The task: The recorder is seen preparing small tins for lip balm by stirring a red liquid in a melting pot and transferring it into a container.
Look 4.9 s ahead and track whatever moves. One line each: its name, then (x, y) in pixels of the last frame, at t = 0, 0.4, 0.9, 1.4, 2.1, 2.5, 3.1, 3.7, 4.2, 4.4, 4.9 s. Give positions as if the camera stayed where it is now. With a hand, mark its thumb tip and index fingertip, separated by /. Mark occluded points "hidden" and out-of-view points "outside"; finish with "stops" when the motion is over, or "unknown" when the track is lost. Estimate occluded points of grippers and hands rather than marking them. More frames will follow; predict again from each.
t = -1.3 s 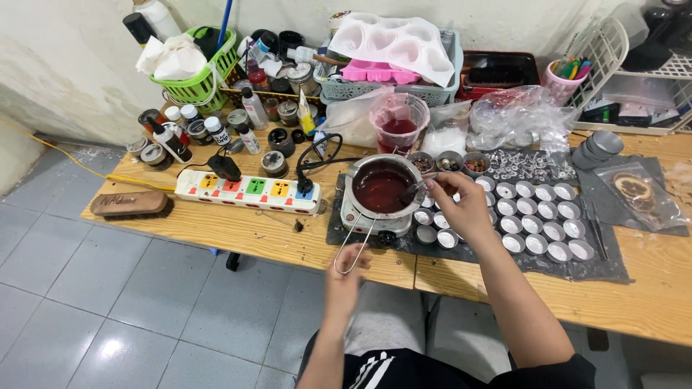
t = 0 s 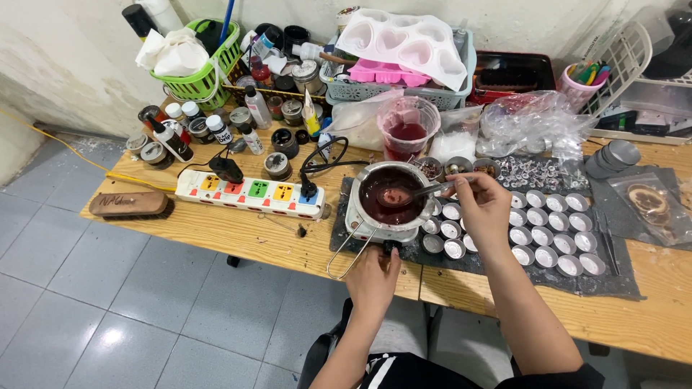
steel melting pot with wire handle: (393, 196) (393, 196) (393, 196) (393, 196) (397, 193) (387, 182) (378, 99) (382, 83) (393, 80) (404, 80) (397, 77)
metal spoon: (422, 191) (423, 192) (424, 200) (438, 193) (443, 189) (443, 178) (453, 90) (465, 83) (466, 84) (470, 87) (469, 99)
left hand: (395, 251)/(383, 263) (399, 253)/(380, 262) (392, 251)/(378, 261) (324, 226)/(365, 245) (378, 241)/(395, 251) (378, 233)/(380, 246) (380, 152)/(382, 162) (387, 131)/(380, 145) (392, 133)/(381, 140) (386, 139)/(384, 137) (391, 132)/(383, 140)
right hand: (458, 179)/(450, 178) (460, 184)/(453, 180) (457, 196)/(453, 191) (478, 193)/(471, 186) (478, 185)/(469, 179) (480, 170)/(470, 163) (497, 71)/(487, 71) (500, 68)/(491, 68) (495, 77)/(486, 72) (498, 82)/(489, 76) (505, 91)/(494, 88)

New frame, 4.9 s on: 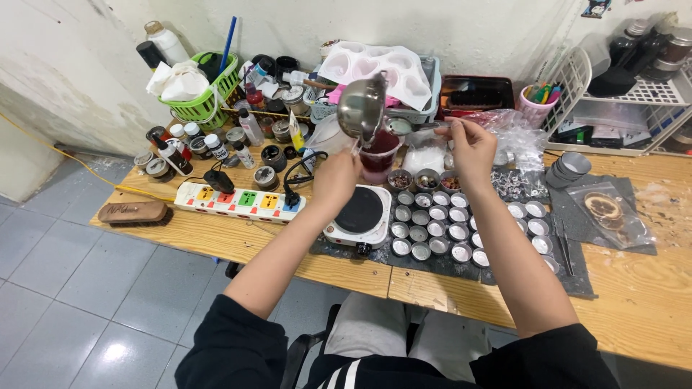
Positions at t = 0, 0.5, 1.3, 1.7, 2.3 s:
steel melting pot with wire handle: (362, 107) (358, 135) (353, 209) (350, 206) (353, 199)
metal spoon: (423, 128) (416, 135) (382, 219) (395, 213) (495, 212)
left hand: (356, 157)/(350, 164) (341, 184)/(344, 196) (344, 252)/(349, 261) (338, 250)/(347, 255) (335, 259)/(325, 235)
right hand: (453, 120)/(445, 117) (465, 131)/(451, 128) (405, 241)/(400, 232) (418, 236)/(412, 225) (539, 245)/(531, 236)

